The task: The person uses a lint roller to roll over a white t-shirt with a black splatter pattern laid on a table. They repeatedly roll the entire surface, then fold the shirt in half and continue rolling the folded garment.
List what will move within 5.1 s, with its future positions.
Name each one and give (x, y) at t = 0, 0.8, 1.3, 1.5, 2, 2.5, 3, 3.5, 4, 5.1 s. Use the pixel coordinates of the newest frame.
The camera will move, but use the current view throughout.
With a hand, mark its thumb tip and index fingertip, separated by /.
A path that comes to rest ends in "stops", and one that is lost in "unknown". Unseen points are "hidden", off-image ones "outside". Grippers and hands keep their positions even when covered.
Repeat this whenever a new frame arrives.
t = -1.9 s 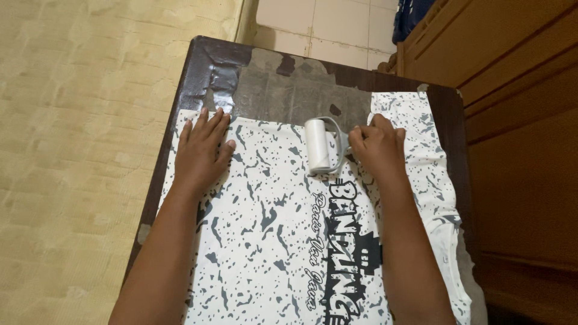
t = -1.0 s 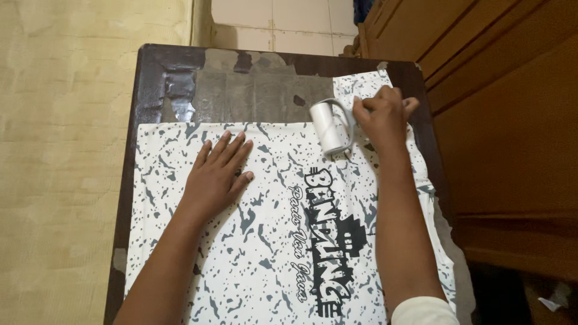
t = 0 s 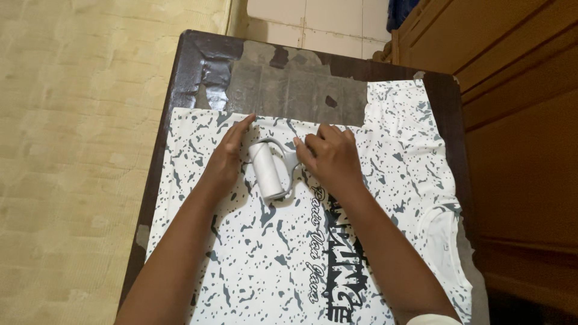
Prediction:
white lint roller with gray handle: (273, 170) (379, 136) (277, 185) (274, 189) (339, 150) (384, 124) (281, 212) (342, 156) (361, 145) (342, 155)
left hand: (228, 146)/(252, 117) (261, 150)/(264, 131) (225, 149)/(260, 125) (223, 152)/(261, 126) (240, 151)/(265, 131) (246, 152)/(266, 131) (244, 154)/(267, 136) (253, 151)/(268, 135) (254, 151)/(268, 135) (238, 150)/(266, 133)
right hand: (298, 145)/(308, 149) (413, 118)/(423, 121) (300, 150)/(315, 155) (291, 158)/(303, 161) (365, 121)/(372, 126) (442, 109)/(438, 113) (291, 167)/(301, 172) (365, 120)/(375, 128) (412, 109)/(415, 122) (363, 119)/(375, 129)

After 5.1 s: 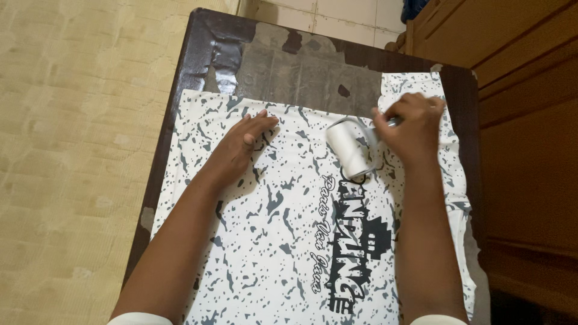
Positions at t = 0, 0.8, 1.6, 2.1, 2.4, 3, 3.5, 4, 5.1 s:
white lint roller with gray handle: (351, 148) (306, 159) (282, 164) (255, 160) (237, 156) (245, 156) (282, 162) (325, 172) (268, 158)
left hand: (250, 136)/(276, 121) (215, 126)/(257, 106) (206, 106)/(233, 105) (191, 108)/(227, 103) (186, 106)/(226, 103) (224, 116)/(233, 108) (248, 134)/(246, 105) (249, 136)/(245, 107) (206, 110)/(233, 100)
right hand: (376, 112)/(387, 123) (344, 167)/(350, 157) (314, 176)/(316, 162) (288, 173)/(290, 158) (272, 172)/(272, 154) (280, 171)/(281, 154) (315, 175)/(316, 162) (356, 181)/(362, 169) (299, 172)/(304, 157)

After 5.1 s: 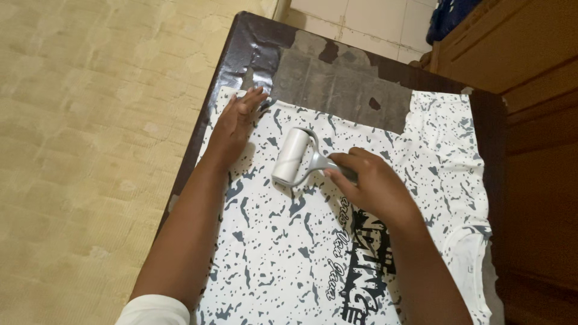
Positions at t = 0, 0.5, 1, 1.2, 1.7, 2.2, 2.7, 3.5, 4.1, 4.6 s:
white lint roller with gray handle: (296, 157) (272, 149) (269, 147) (270, 144) (248, 139) (189, 121) (291, 130) (197, 109) (233, 89) (274, 134)
left hand: (243, 104)/(267, 97) (248, 112)/(266, 114) (336, 222)/(338, 219) (330, 218)/(332, 197) (323, 208)/(321, 176) (320, 208)/(315, 180) (322, 200)/(328, 165) (316, 200)/(315, 182) (316, 201)/(322, 178) (241, 131)/(251, 119)
right hand: (327, 173)/(331, 160) (302, 169)/(305, 154) (316, 172)/(303, 146) (319, 169)/(301, 146) (296, 157)/(275, 137) (233, 133)/(219, 114) (335, 142)/(324, 124) (239, 130)/(224, 110) (284, 111)/(276, 89) (318, 145)/(310, 128)

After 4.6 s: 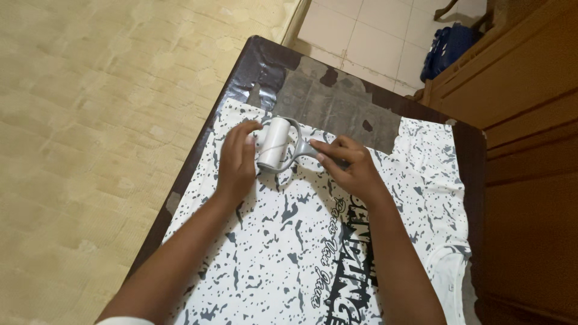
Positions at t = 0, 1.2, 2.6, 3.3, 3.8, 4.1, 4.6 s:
white lint roller with gray handle: (279, 144) (405, 191) (242, 166) (319, 190) (378, 212) (425, 223) (292, 200)
left hand: (248, 139)/(258, 129) (271, 142)/(271, 117) (213, 159)/(234, 137) (248, 175)/(248, 146) (247, 176)/(247, 146) (246, 176)/(246, 147) (189, 182)/(233, 155)
right hand: (319, 158)/(313, 141) (444, 207)/(445, 195) (271, 178)/(262, 163) (353, 206)/(346, 189) (410, 230)/(413, 215) (466, 242)/(479, 238) (323, 221)/(334, 211)

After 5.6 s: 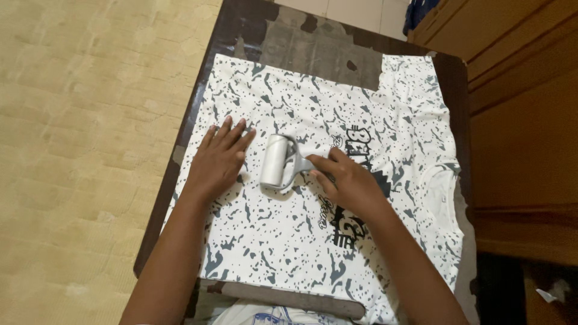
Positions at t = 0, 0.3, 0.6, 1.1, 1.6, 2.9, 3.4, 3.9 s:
white lint roller with gray handle: (279, 162) (304, 165) (314, 167) (314, 167) (314, 168) (447, 170) (280, 181) (218, 177)
left hand: (244, 151)/(253, 129) (254, 157)/(253, 127) (253, 155)/(254, 128) (303, 199)/(309, 162) (302, 195)/(307, 162) (282, 172)/(281, 141) (227, 164)/(234, 137) (184, 170)/(209, 133)
right hand: (313, 173)/(310, 160) (338, 176)/(336, 162) (346, 176)/(345, 162) (345, 179)/(344, 163) (343, 179)/(343, 162) (504, 175)/(500, 189) (310, 195)/(312, 174) (263, 193)/(234, 174)

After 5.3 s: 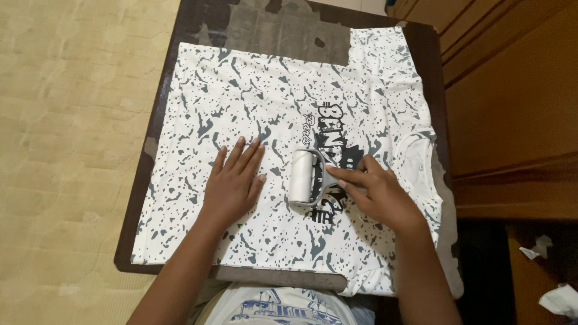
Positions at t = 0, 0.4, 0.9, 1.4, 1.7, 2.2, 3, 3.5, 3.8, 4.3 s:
white lint roller with gray handle: (307, 177) (348, 182) (434, 186) (283, 208) (310, 211) (373, 214) (492, 216) (310, 226) (281, 228) (261, 231)
left hand: (262, 175)/(261, 146) (263, 175)/(262, 145) (263, 173)/(261, 144) (270, 206)/(274, 165) (275, 201)/(275, 168) (276, 199)/(278, 166) (276, 198)/(277, 165) (261, 201)/(264, 174) (228, 202)/(229, 174) (187, 198)/(190, 172)
right hand: (342, 188)/(330, 170) (384, 192)/(378, 175) (471, 203)/(480, 198) (317, 217)/(320, 201) (344, 217)/(349, 206) (405, 216)/(415, 213) (549, 247)/(561, 251) (344, 239)/(355, 223) (316, 242)/(327, 224) (295, 245)/(305, 231)

